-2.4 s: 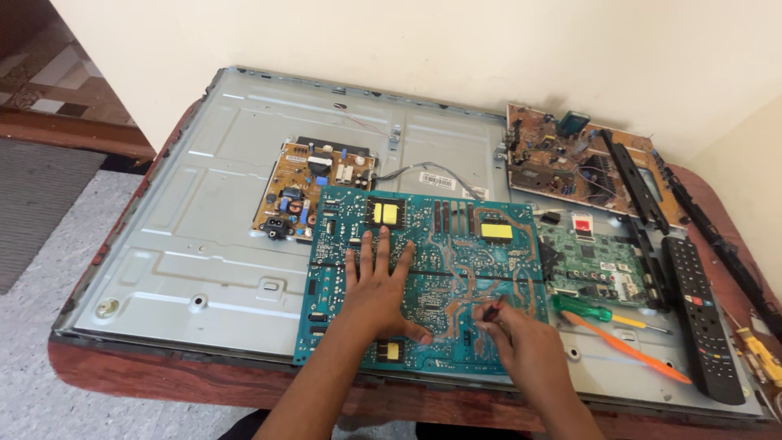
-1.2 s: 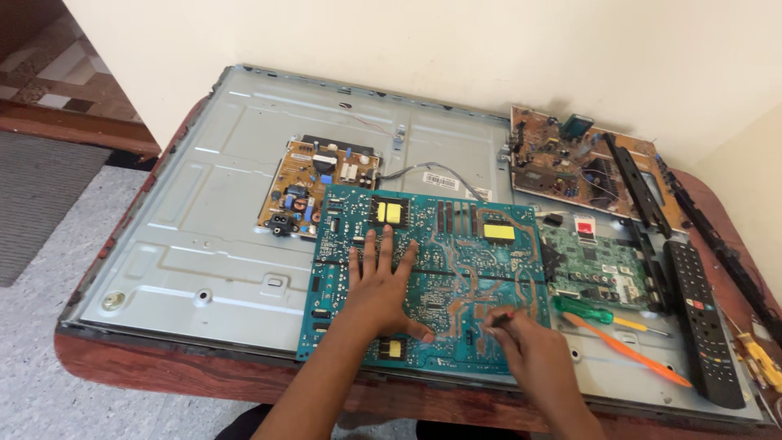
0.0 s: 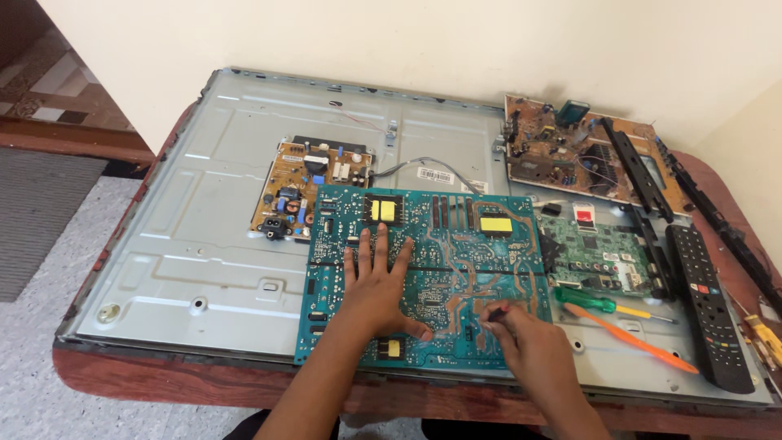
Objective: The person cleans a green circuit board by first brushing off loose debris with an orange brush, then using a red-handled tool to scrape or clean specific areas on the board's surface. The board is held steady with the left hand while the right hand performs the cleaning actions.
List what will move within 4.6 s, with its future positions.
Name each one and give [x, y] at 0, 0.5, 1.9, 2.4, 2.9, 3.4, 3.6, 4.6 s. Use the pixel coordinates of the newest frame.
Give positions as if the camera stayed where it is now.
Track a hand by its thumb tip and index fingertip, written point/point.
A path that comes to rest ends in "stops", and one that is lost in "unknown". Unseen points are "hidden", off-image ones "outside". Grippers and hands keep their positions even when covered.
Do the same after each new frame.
red-handled scraping tool: [497, 313] [494, 307] [500, 328] [500, 344] [486, 310] [452, 297] [444, 303] [437, 304]
orange brush: [632, 340] [632, 340] [632, 340] [632, 340] [632, 340] [620, 338] [607, 345] [540, 350]
left hand: [428, 347]/[406, 236] [426, 349]/[408, 238] [428, 346]/[407, 235] [427, 345]/[406, 235] [481, 325]/[477, 266] [466, 266]/[483, 294] [459, 273]/[471, 303] [453, 277]/[465, 305]
right hand: [487, 322]/[488, 314] [487, 319]/[486, 310] [490, 343]/[491, 334] [489, 347]/[493, 333] [476, 333]/[480, 319] [627, 362]/[634, 339] [614, 360]/[616, 344] [542, 360]/[537, 358]

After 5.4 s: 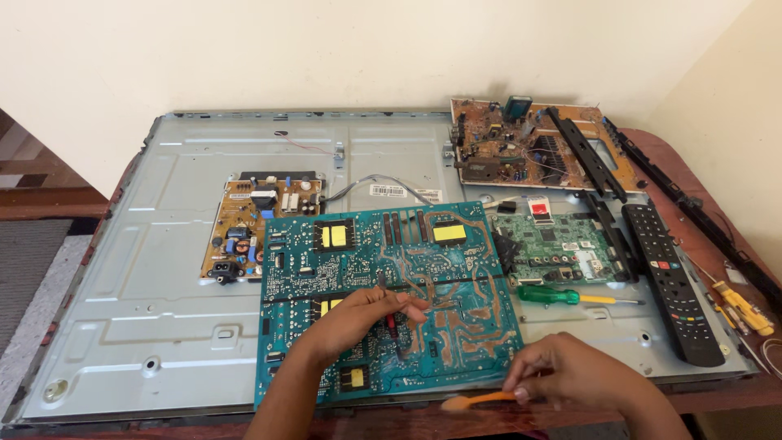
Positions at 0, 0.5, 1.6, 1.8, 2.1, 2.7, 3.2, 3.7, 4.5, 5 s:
red-handled scraping tool: [391, 320] [394, 321] [392, 322] [395, 319] [398, 319] [389, 334] [485, 315] [464, 342] [436, 339] [455, 341]
orange brush: [507, 395] [508, 346] [570, 340] [583, 343] [582, 355] stops
left hand: [405, 294]/[418, 320] [407, 296]/[419, 321] [404, 294]/[421, 319] [403, 292]/[425, 313] [403, 287]/[426, 310] [409, 286]/[432, 304] [427, 392]/[420, 285] [429, 384]/[409, 320] [407, 381]/[396, 331] [417, 382]/[399, 329]
right hand: [517, 384]/[513, 384] [518, 357]/[511, 354] [576, 343]/[570, 337] [582, 343]/[576, 335] [533, 318]/[528, 307] [382, 365]/[389, 361] [469, 336]/[474, 320] [446, 360]/[449, 346] [429, 358]/[432, 346] [439, 351]/[437, 350]

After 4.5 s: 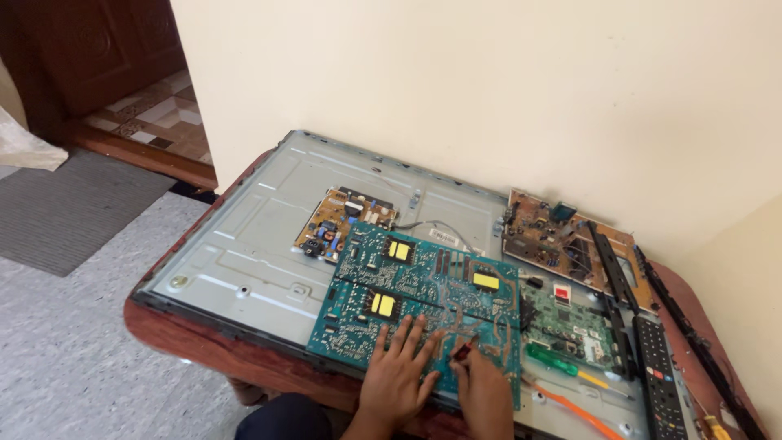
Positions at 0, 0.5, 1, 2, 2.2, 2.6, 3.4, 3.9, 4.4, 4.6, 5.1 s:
red-handled scraping tool: [463, 351] [477, 359] [475, 353] [468, 357] [470, 348] [470, 345] [470, 349] [466, 358] [464, 351] [465, 362] [464, 349]

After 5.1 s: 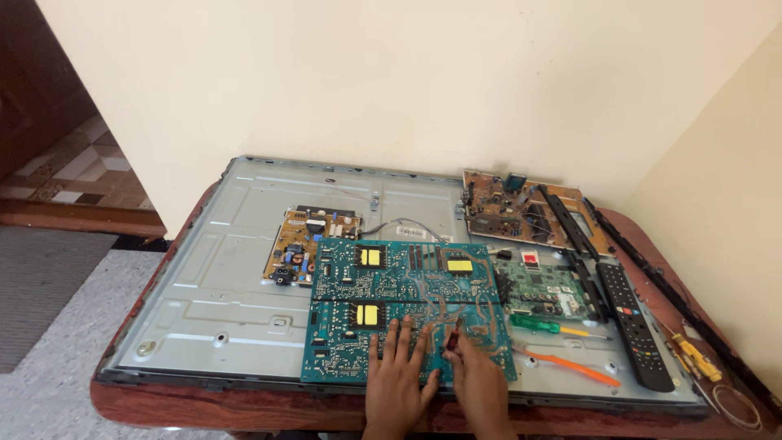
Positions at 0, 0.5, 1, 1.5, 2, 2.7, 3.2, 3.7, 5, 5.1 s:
left hand: [437, 370]/[424, 324] [436, 372]/[425, 327] [436, 369]/[426, 326] [437, 373]/[426, 329] [436, 378]/[426, 327] [436, 350]/[435, 312] stops

